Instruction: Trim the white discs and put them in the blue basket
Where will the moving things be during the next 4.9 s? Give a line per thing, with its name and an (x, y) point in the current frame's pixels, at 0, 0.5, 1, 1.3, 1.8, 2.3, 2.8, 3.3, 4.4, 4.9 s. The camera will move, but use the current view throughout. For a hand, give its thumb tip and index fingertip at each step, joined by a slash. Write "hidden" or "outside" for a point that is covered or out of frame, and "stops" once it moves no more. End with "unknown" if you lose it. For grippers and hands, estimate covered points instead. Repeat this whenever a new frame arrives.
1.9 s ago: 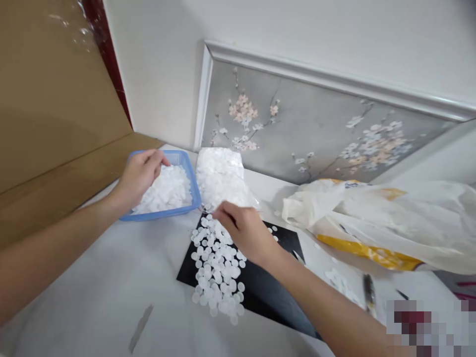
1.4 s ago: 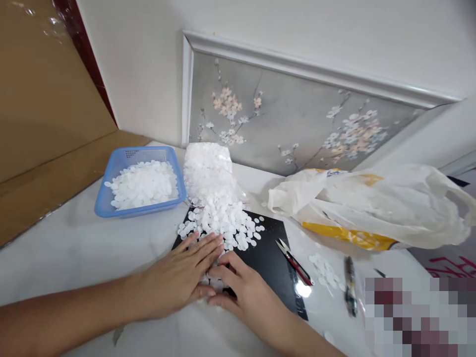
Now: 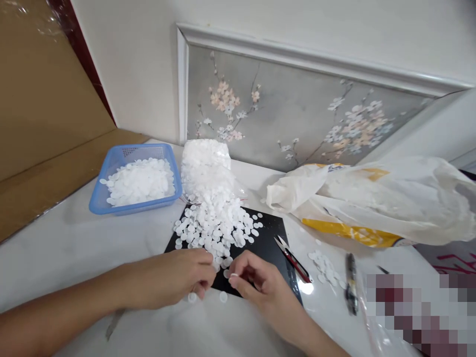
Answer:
small bunch of white discs: hidden (212, 258) hidden hidden hidden (186, 283) (196, 262) hidden (205, 230) (212, 235)
small bunch of white discs: (233, 277) (238, 272) (242, 267) (243, 269) (236, 263) (230, 255) (234, 245) (236, 253) (246, 254) (237, 248)
left hand: (194, 280)/(197, 295) (218, 245)/(220, 257) (195, 283)/(199, 279) (185, 299)/(187, 306) (202, 246)/(206, 243) (179, 287)/(181, 287) (200, 254)/(194, 260) (221, 261)/(220, 260) (218, 223)/(218, 225) (216, 241)/(211, 249)
right hand: (227, 278)/(238, 284) (225, 290)/(224, 306) (229, 270)/(232, 273) (231, 263)/(237, 275) (227, 263)/(224, 269) (231, 249)/(240, 260) (238, 245)/(239, 255) (237, 246)/(239, 257) (241, 244)/(247, 251) (228, 244)/(228, 252)

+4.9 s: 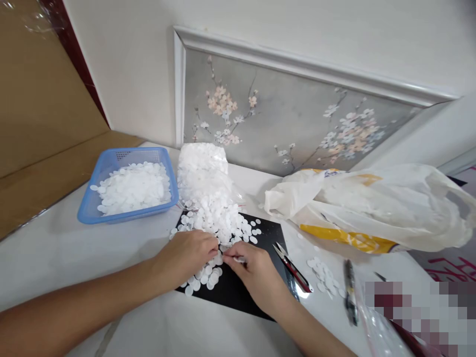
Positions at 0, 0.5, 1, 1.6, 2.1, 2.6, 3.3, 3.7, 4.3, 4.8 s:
small bunch of white discs: (210, 246) (218, 251) (224, 249) (226, 246) (216, 241) (228, 246) (146, 163) hidden hidden hidden
small bunch of white discs: (237, 259) (235, 250) (231, 249) (245, 254) (230, 244) (239, 241) (158, 179) hidden hidden hidden
left hand: (214, 251)/(209, 260) (221, 248)/(217, 247) (231, 245)/(224, 251) (232, 241)/(222, 252) (220, 245)/(214, 242) (232, 246)/(222, 255) (153, 160)/(148, 166) (173, 176)/(170, 186) (214, 280)/(228, 242) (228, 257)/(236, 230)
right hand: (227, 255)/(227, 263) (235, 244)/(236, 253) (228, 245)/(221, 245) (237, 237)/(234, 242) (231, 243)/(226, 242) (242, 232)/(238, 240) (155, 185)/(153, 174) (213, 201)/(209, 197) (315, 248)/(316, 257) (227, 239)/(220, 218)

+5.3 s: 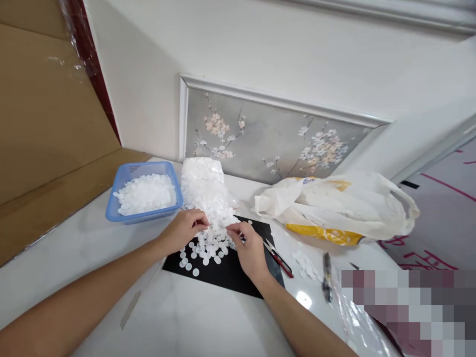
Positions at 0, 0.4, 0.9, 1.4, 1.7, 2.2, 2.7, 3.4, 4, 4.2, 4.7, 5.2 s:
white disc: hidden hidden hidden (207, 248) (209, 254) (211, 265) (220, 264) hidden hidden hidden hidden hidden
handful of white discs: hidden hidden hidden hidden hidden hidden hidden hidden (210, 247) (212, 246) (217, 243) (227, 234)
left hand: (208, 223)/(209, 229) (187, 271)/(196, 261) (185, 266)/(188, 263) (213, 250)/(207, 250) (219, 248)/(211, 256) (213, 243)/(207, 263) (196, 301)/(204, 320) (189, 259)/(188, 268) (205, 231)/(206, 244) (212, 239)/(206, 248) (207, 243)/(203, 243) (207, 236)/(204, 240)
right hand: (230, 231)/(225, 234) (217, 252)/(213, 251) (225, 245)/(219, 249) (199, 272)/(208, 264) (206, 254)/(213, 262) (211, 259)/(216, 272) (218, 261)/(216, 267) (208, 261)/(203, 269) (210, 239)/(213, 249) (208, 237)/(214, 249) (215, 230)/(221, 245) (225, 230)/(230, 236)

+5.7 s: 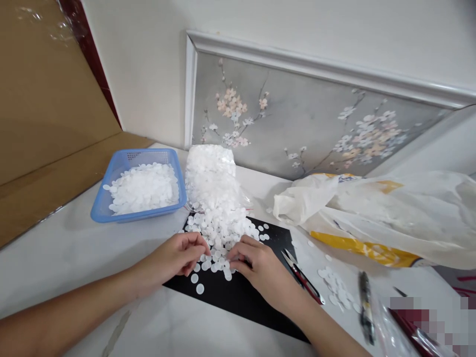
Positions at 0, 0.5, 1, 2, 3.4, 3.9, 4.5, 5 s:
handful of white discs: (203, 257) (231, 250) (231, 247) (229, 244) hidden (219, 247) (230, 254) (219, 255)
handful of white discs: hidden hidden hidden (239, 248) hidden hidden hidden (264, 256)
left hand: (206, 249)/(208, 258) (240, 241)/(229, 252) (240, 240)/(225, 252) (233, 248)/(224, 246) (220, 271)/(224, 273) (215, 252)/(221, 246) (235, 251)/(227, 253) (229, 238)/(227, 255)
right hand: (235, 261)/(227, 266) (232, 243)/(235, 249) (228, 247)/(234, 253) (239, 239)/(247, 251) (237, 290)/(232, 275) (234, 255)/(234, 263) (236, 242)/(242, 256) (249, 233)/(263, 252)

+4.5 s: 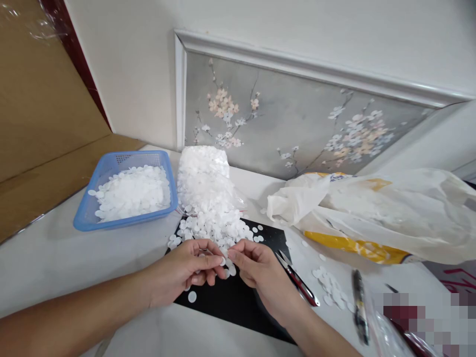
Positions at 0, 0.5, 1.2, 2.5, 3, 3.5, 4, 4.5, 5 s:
handful of white discs: (222, 261) (211, 262) (210, 267) (201, 253) (203, 248) (219, 256) (193, 248) (199, 249) (200, 252)
handful of white discs: hidden (257, 262) (244, 264) hidden (226, 260) stops
left hand: (227, 257)/(220, 260) (221, 244)/(219, 262) (227, 249)/(215, 260) (212, 242)/(210, 242) (216, 248)/(218, 250) (227, 249)/(217, 261) (203, 242)/(201, 237) (221, 250)/(220, 253) (225, 255)/(219, 253)
right hand: (228, 248)/(234, 262) (241, 238)/(256, 257) (242, 269)/(238, 275) (239, 238)/(252, 254) (231, 262)/(231, 266) (226, 252)/(228, 259) (232, 264)/(239, 266) (227, 252)/(226, 264) (225, 251)/(225, 265)

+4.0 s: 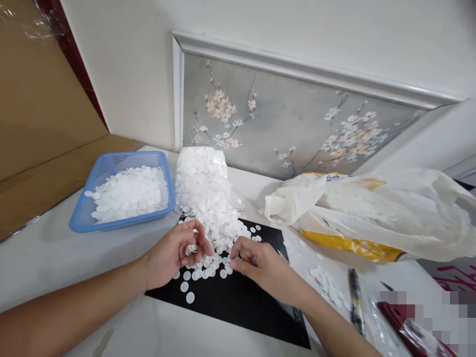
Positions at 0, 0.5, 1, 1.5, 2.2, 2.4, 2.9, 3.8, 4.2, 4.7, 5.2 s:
handful of white discs: (191, 249) (197, 250) (198, 253) (198, 253) (189, 248) (198, 240) (202, 252) hidden hidden (194, 247) (194, 247)
handful of white discs: (224, 259) (224, 259) (222, 259) (223, 257) hidden hidden hidden hidden (240, 262) (243, 259) (229, 271)
left hand: (201, 243)/(199, 238) (219, 251)/(218, 254) (223, 255)/(217, 254) (222, 256)/(218, 255) (200, 231)/(195, 246) (212, 244)/(205, 251) (209, 252)/(208, 263) (205, 263)/(208, 269) (205, 263)/(206, 267) (216, 251)/(207, 254) (208, 251)/(208, 259)
right hand: (230, 264)/(237, 266) (225, 253)/(224, 265) (223, 252)/(223, 266) (224, 250)/(226, 264) (233, 241)/(243, 259) (229, 260)/(223, 260) (226, 252)/(230, 260) (221, 265)/(210, 267) (225, 258)/(223, 265) (239, 257)/(245, 256) (226, 276)/(222, 280)

